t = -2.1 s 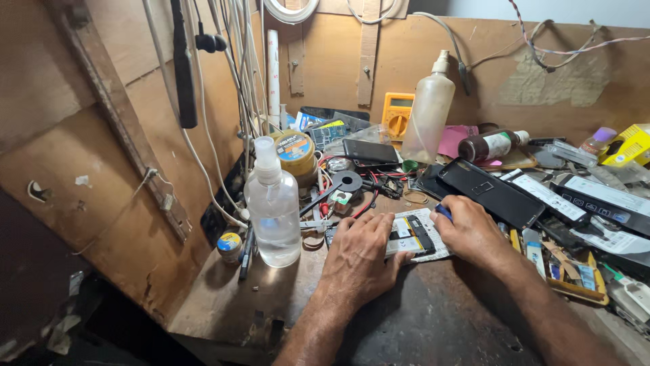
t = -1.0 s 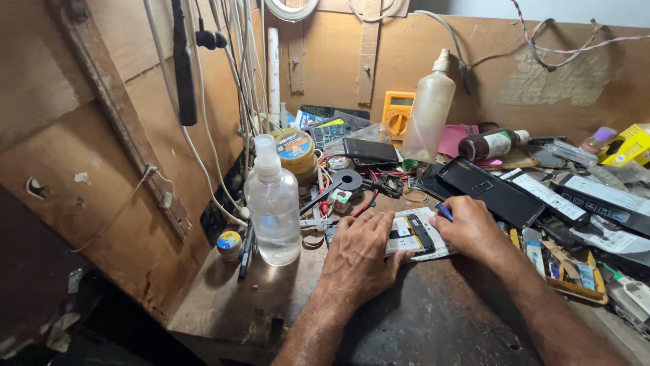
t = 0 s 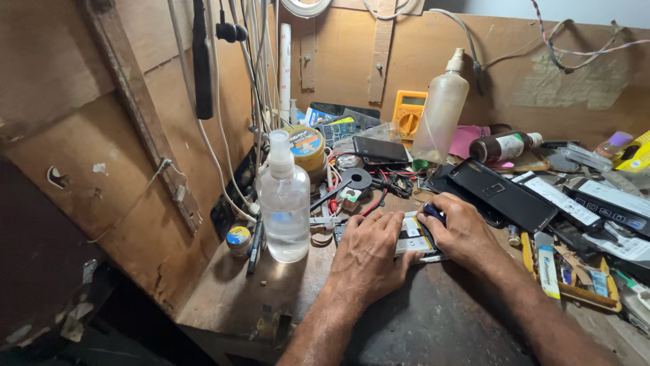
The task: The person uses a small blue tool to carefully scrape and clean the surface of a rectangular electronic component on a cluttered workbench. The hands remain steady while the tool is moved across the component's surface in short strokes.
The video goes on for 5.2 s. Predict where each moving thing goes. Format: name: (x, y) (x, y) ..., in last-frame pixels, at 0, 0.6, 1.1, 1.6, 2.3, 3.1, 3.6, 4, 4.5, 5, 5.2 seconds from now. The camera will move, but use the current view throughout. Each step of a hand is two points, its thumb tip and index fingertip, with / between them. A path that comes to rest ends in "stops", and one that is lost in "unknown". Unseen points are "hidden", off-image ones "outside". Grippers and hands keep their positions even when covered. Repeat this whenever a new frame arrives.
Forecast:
small blue screwdriver: (433, 211) (439, 210) (437, 211) (431, 212) (430, 211) (435, 210) (475, 170) (457, 196) (456, 199) stops
right hand: (422, 215)/(430, 212) (426, 215)/(430, 209) (422, 216)/(429, 209) (421, 215)/(428, 208) (421, 214)/(428, 209) (419, 212)/(431, 210) (459, 168)/(452, 168) (455, 190)/(461, 187) (455, 195)/(468, 176) (451, 197)/(464, 177) (451, 196)/(463, 178)

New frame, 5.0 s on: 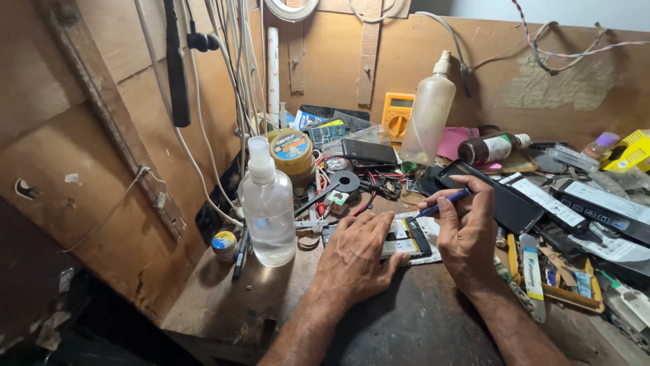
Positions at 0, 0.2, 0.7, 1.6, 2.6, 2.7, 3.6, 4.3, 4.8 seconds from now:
small blue screwdriver: (442, 202) (442, 203) (441, 202) (426, 190) (423, 190) (423, 191) (422, 188) (418, 184) (454, 193)
right hand: (440, 199)/(454, 178) (441, 198)/(452, 179) (439, 198)/(452, 179) (415, 195)/(421, 181) (411, 198)/(424, 184) (406, 188)/(428, 172) (410, 192)/(422, 175) (406, 191)/(423, 175) (444, 197)/(449, 201)

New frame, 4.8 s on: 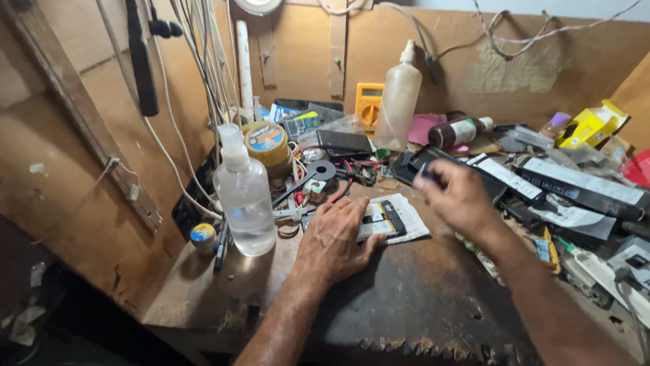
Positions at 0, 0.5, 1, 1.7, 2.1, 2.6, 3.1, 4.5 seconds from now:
small blue screwdriver: (428, 177) (416, 203) (413, 207) (431, 204) (427, 209) (417, 189) (409, 192) (409, 192)
right hand: (418, 181)/(423, 185) (401, 211)/(410, 207) (401, 212)/(410, 210) (418, 211)/(426, 206) (413, 218)/(423, 213) (404, 195)/(411, 196) (395, 198)/(399, 199) (396, 199)/(399, 196)

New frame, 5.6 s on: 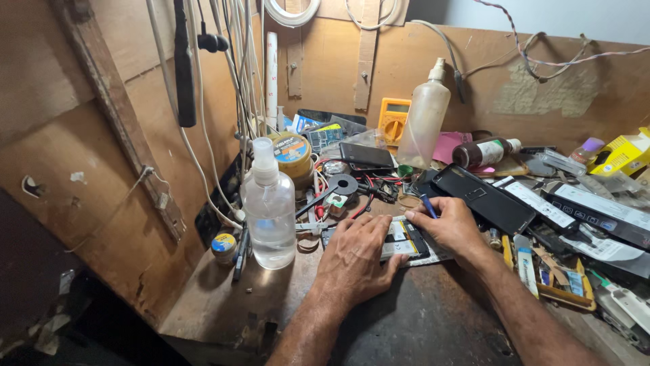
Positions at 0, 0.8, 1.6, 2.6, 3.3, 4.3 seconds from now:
small blue screwdriver: (429, 207) (449, 188) (441, 201) (437, 201) (434, 197) (423, 189)
right hand: (410, 215)/(414, 218) (445, 181)/(447, 180) (438, 197)/(452, 173) (430, 194)/(444, 179) (426, 190)/(440, 178) (412, 191)/(422, 175)

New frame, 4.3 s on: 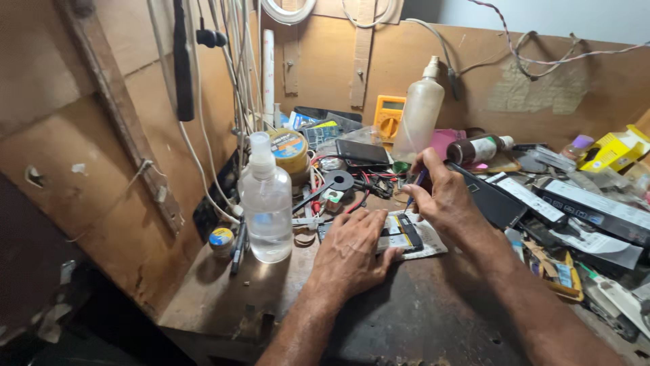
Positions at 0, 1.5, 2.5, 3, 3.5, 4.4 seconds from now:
small blue screwdriver: (417, 185) (419, 186) (418, 185) (418, 184) (420, 186) (437, 211)
right hand: (407, 187)/(417, 172) (405, 189)/(425, 168) (403, 190)/(423, 166) (403, 188)/(418, 168) (404, 190)/(417, 172) (424, 217)/(431, 215)

